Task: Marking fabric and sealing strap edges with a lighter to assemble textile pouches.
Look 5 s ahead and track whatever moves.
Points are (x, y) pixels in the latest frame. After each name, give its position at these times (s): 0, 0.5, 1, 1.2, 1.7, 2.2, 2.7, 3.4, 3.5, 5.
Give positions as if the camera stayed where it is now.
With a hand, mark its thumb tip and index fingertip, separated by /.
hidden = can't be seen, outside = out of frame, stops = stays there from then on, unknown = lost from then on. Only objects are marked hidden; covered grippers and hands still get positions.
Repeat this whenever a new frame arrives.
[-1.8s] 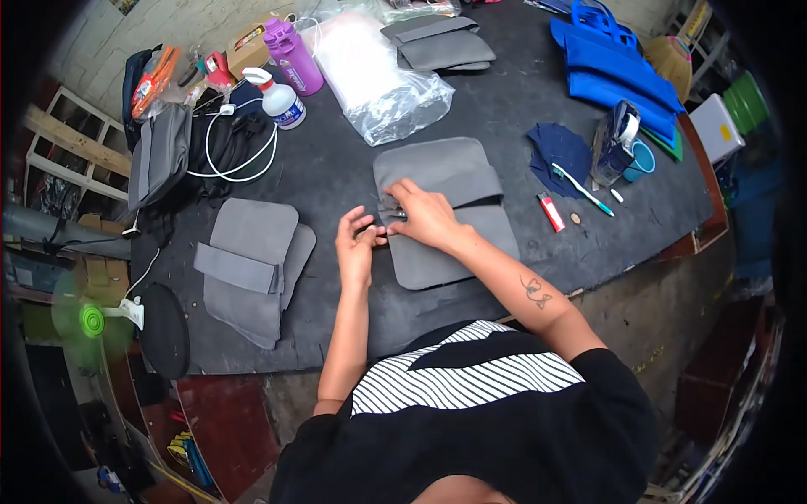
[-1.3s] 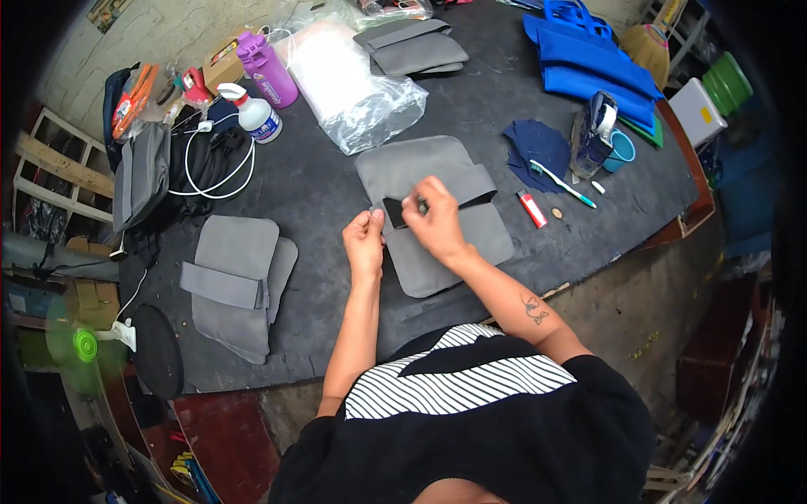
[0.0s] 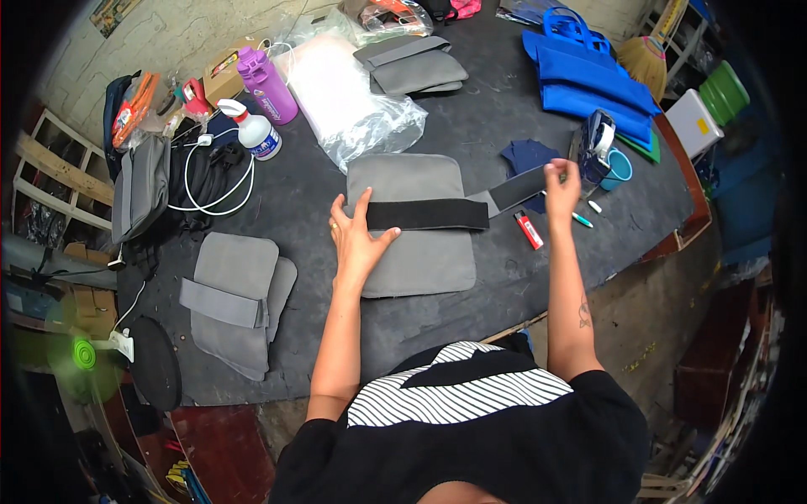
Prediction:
grey fabric pouch with velcro straps: (411, 224) (395, 183) (365, 154) (377, 158) (478, 189) (458, 182) (441, 177) (441, 173) (445, 171) (437, 179)
green thread snips: hidden hidden hidden hidden hidden hidden hidden (448, 235) (454, 228) (417, 240)
left hand: (396, 235)/(367, 191) (349, 184)/(347, 142) (352, 205)/(342, 190) (351, 215)/(343, 196) (374, 213)/(380, 198) (402, 197)/(393, 183) (385, 251)/(403, 231) (400, 238)/(401, 202) (395, 234)/(403, 203) (385, 240)/(387, 234)
right hand: (549, 164)/(554, 165) (509, 193)/(514, 194) (488, 203)/(496, 180) (487, 256)/(493, 244) (523, 288)/(521, 262) (525, 208)/(527, 195) (449, 210)/(450, 204) (441, 231)/(439, 217) (443, 228)/(442, 217) (419, 246)/(421, 237)

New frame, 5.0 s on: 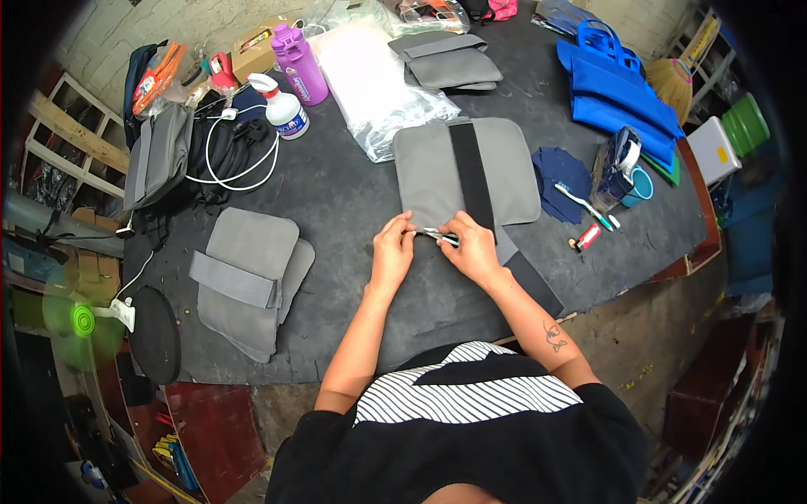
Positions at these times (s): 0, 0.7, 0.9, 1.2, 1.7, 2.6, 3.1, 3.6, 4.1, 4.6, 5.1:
grey fabric pouch with velcro straps: (467, 176) (468, 173) (472, 175) (464, 189) (445, 191) (450, 197) (456, 196) stops
green thread snips: (440, 236) (476, 211) (495, 212) (492, 231) (533, 173) (439, 143) (470, 145) (454, 147) (518, 133) (481, 145) (484, 144)
left hand: (408, 231)/(410, 226) (393, 203)/(379, 195) (400, 173)/(399, 173) (406, 166)/(406, 140) (385, 132)/(394, 121) (427, 123)/(424, 129) (436, 114)/(430, 126) (443, 115)/(436, 127) (461, 142)/(456, 142) (475, 123)/(468, 126) (474, 126)/(470, 127)
right hand: (442, 241)/(444, 232) (462, 210)/(471, 194) (477, 213)/(491, 195) (480, 230)/(489, 216) (512, 177)/(521, 156) (444, 150)/(457, 145) (469, 151)/(483, 134) (458, 155)/(471, 145) (499, 137)/(517, 119) (489, 149)/(498, 146) (493, 150)/(501, 154)

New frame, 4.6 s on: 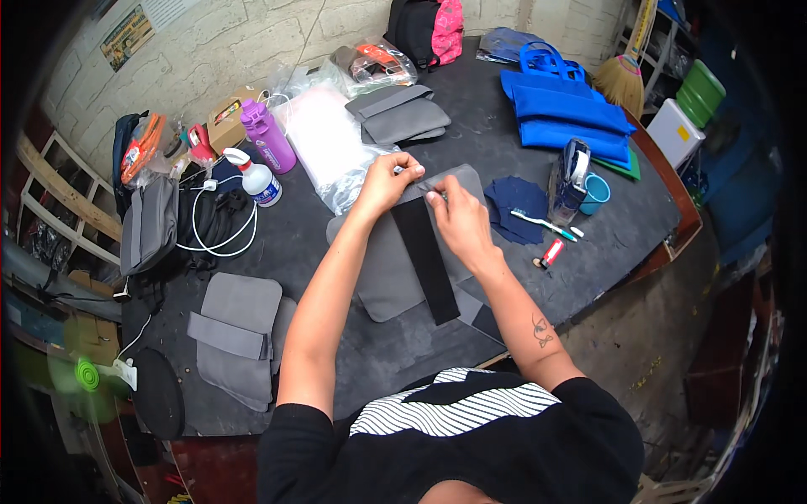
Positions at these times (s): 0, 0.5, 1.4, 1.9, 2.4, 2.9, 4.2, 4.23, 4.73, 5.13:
red lighter: (552, 253) (552, 253) hidden hidden hidden hidden hidden hidden (505, 237) (422, 237)
green thread snips: (431, 190) (434, 189) (490, 193) (479, 218) (490, 250) (470, 301) (501, 257) stops
left hand: (422, 171)/(417, 175) (419, 175)/(417, 176) (414, 172)/(416, 173) (416, 174)/(419, 167) (418, 191)/(409, 181) (411, 279)/(399, 251) (365, 215)/(390, 214) (366, 215)/(390, 215) (388, 211)/(408, 213) (386, 209)/(406, 210)
right hand: (435, 193)/(443, 189) (439, 193)/(447, 195) (473, 195)/(485, 179) (470, 228)/(474, 226) (476, 259)/(484, 251) (462, 315)/(472, 297) (544, 254)/(545, 242) (547, 256)/(547, 244) (501, 243)/(505, 232) (410, 238)/(420, 231)

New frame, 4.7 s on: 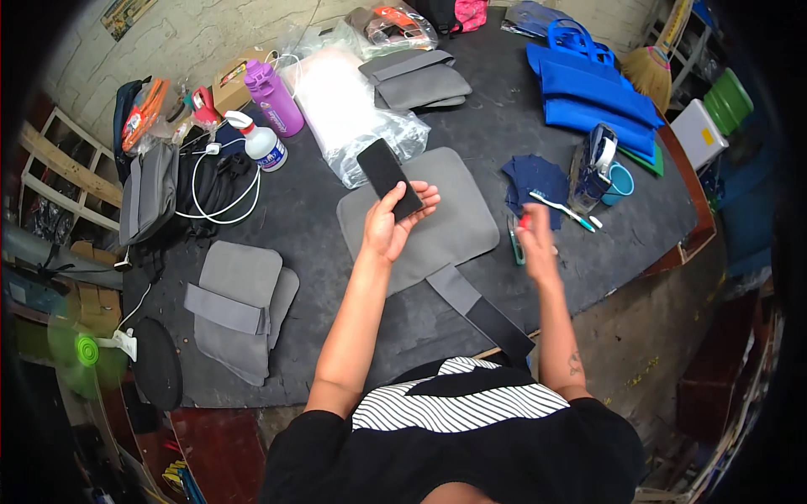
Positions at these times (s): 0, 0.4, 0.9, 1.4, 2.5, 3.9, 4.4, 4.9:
grey fabric pouch with velcro straps: (422, 222) (418, 221) (417, 222) (417, 222) (415, 225) (418, 208) (416, 206) (412, 204)
red lighter: (523, 222) (435, 215) (432, 214) (432, 217) (427, 220) (506, 311) (488, 194) (502, 202)
left hand: (399, 183)/(421, 185) (397, 179)/(418, 182) (396, 181)/(416, 182) (395, 184)/(416, 185) (394, 167)/(424, 155) (430, 177)/(431, 170) (406, 184)/(422, 179) (418, 214)/(384, 178)
right hand: (517, 226)/(523, 214) (421, 213)/(432, 205) (418, 210)/(427, 203) (417, 213)/(427, 205) (412, 217)/(425, 205) (486, 319)/(474, 310) (458, 193)/(462, 189) (484, 210)/(476, 208)

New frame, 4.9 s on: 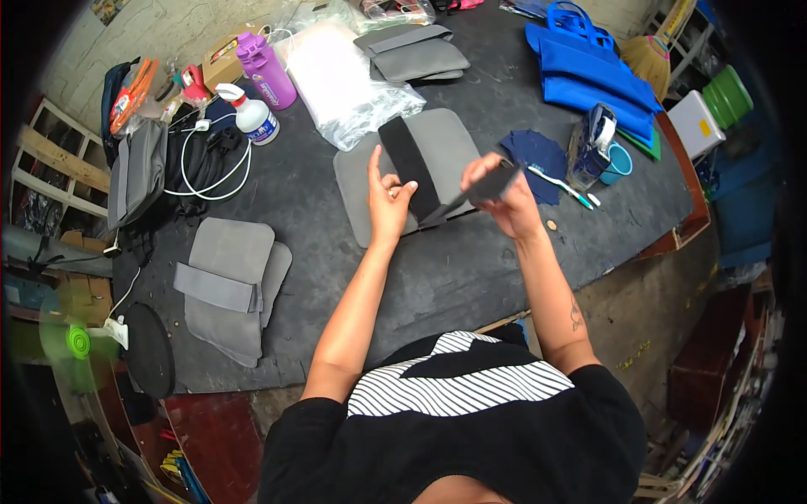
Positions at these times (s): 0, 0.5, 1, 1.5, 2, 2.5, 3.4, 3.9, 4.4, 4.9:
red lighter: (504, 171) (494, 190) (456, 132) (455, 133) (494, 190) (492, 192) (464, 138) (483, 152) (472, 150) (491, 181)
left hand: (414, 186)/(380, 149) (416, 191)/(387, 157) (412, 188)/(409, 179) (411, 189)/(410, 188) (413, 193)/(411, 189) (416, 196)/(411, 187) (408, 168)/(401, 155) (405, 151)/(392, 138) (413, 156)/(399, 140) (412, 181)/(405, 171)
right hand: (486, 179)/(477, 178) (465, 201)/(466, 197) (430, 135)/(437, 136) (431, 134)/(437, 136) (489, 178)/(486, 178) (482, 180)/(488, 177) (435, 141)/(439, 133) (455, 155)/(460, 151) (445, 149)/(448, 148) (475, 179)/(474, 175)

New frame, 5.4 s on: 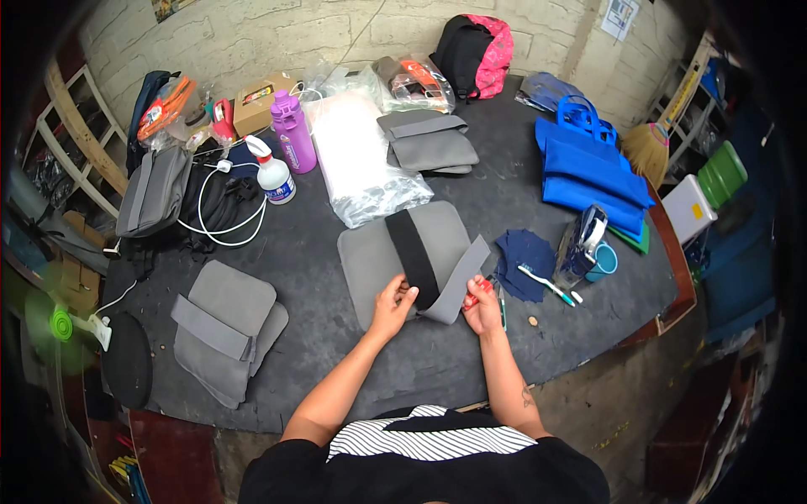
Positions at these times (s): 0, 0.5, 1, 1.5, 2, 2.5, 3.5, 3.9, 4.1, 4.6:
grey fabric pouch with velcro straps: (409, 262) (407, 263) (409, 261) (408, 261) (412, 269) (413, 269) (458, 272) (449, 270) stops
red lighter: (477, 294) (476, 295) (481, 292) (479, 293) (498, 267) (240, 340) (477, 122) (485, 154) (494, 170) (493, 200)
left hand: (415, 289)/(409, 276) (415, 293)/(407, 279) (419, 289)/(411, 276) (413, 284)/(409, 272) (398, 275)/(427, 257) (333, 290)/(336, 289) (441, 276)/(458, 272) (450, 245)/(460, 250) (442, 240)/(453, 243) (450, 239)/(457, 242)
right hand: (472, 282)/(476, 278) (470, 283)/(475, 280) (476, 280)/(480, 278) (476, 281)/(481, 278) (477, 264)/(482, 252) (252, 329)/(243, 322) (447, 133)/(461, 131) (469, 115)/(464, 138) (490, 123)/(477, 160) (473, 188)/(459, 191)

